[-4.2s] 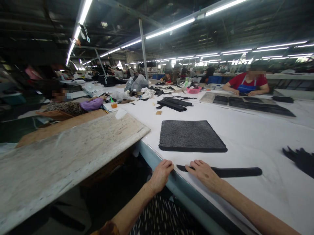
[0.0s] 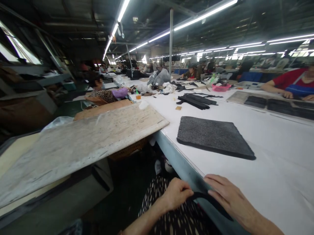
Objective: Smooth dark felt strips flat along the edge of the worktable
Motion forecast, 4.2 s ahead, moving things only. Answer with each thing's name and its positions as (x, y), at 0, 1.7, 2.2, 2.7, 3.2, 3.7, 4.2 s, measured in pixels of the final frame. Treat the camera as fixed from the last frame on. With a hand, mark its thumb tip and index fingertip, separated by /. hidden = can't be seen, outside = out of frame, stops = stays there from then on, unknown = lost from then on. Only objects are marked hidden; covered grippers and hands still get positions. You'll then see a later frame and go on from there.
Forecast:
dark felt strip: (201, 195) (243, 163) hidden hidden hidden hidden hidden
left hand: (191, 193)/(193, 199) (193, 156)/(194, 161) (194, 155)/(195, 161) (185, 154)/(188, 154) (179, 156)/(187, 152) (184, 155)/(189, 156) (186, 151)/(189, 148)
right hand: (212, 190)/(204, 180) (270, 165)/(284, 178) unknown

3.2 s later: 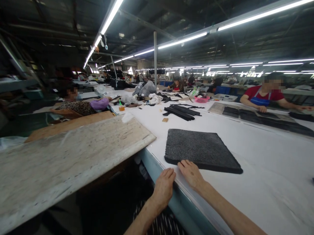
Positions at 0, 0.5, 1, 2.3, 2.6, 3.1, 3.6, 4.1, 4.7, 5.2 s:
dark felt strip: hidden (205, 167) (204, 166) hidden (263, 194) (242, 192) (236, 196) (236, 196) (236, 195) (240, 199)
left hand: (169, 181)/(178, 174) (174, 179)/(180, 179) (176, 172)/(179, 167) (174, 167)/(181, 163) (203, 172)/(202, 177) (191, 187)/(197, 178) (184, 180)/(190, 179) (185, 182)/(188, 187) (186, 190)/(187, 191) (174, 185)/(183, 187)
right hand: (183, 167)/(180, 168) (184, 162)/(182, 166) (183, 160)/(181, 165) unknown

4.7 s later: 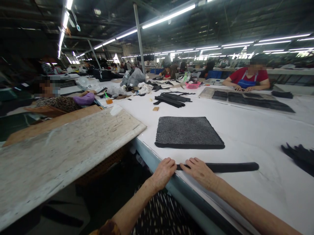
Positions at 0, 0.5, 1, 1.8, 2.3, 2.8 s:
dark felt strip: (216, 168) (219, 170) (204, 166) (194, 171) (181, 176) (169, 182)
left hand: (174, 170)/(176, 171) (164, 168)/(172, 168) (164, 161)/(164, 168) (158, 168)/(156, 174) (148, 176)/(145, 183) unknown
right hand: (189, 168)/(181, 165) (194, 168)/(184, 165) (176, 168)/(171, 166) (197, 169)/(189, 170) (195, 172)/(188, 173) (181, 174)/(178, 177)

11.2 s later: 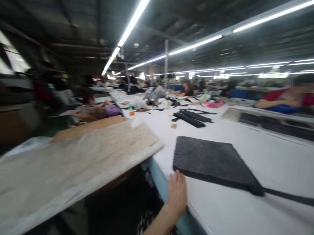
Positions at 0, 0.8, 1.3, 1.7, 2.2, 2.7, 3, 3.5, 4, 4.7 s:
dark felt strip: hidden (312, 233) (258, 226) (258, 226) (245, 218) (259, 220) (262, 223) (264, 223) stops
left hand: (182, 188)/(183, 177) (210, 198)/(214, 205) (207, 204)/(205, 199) (198, 204)/(205, 195) (190, 194)/(197, 190) (205, 196)/(212, 194) (204, 197)/(211, 195) (202, 199)/(207, 198) (202, 199)/(206, 201) (202, 206)/(204, 209)

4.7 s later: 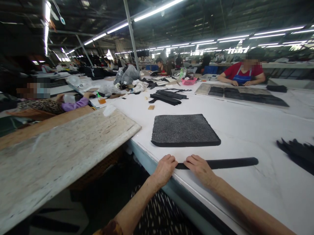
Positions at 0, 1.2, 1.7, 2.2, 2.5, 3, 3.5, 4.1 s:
dark felt strip: (215, 164) (218, 167) (196, 163) (195, 164) (191, 169) (175, 177) (164, 184) (171, 180)
left hand: (175, 166)/(176, 168) (164, 169)/(173, 169) (157, 164)/(158, 173) (161, 167)/(160, 175) (155, 172)/(153, 179) (143, 180)/(140, 188) (139, 183)/(139, 188) (169, 178)/(169, 181)
right hand: (187, 165)/(184, 165) (194, 167)/(184, 164) (172, 170)/(166, 169) (182, 167)/(177, 167) (190, 168)/(183, 168) (193, 171)/(186, 171) (180, 175)/(178, 178) (187, 171)/(183, 173)

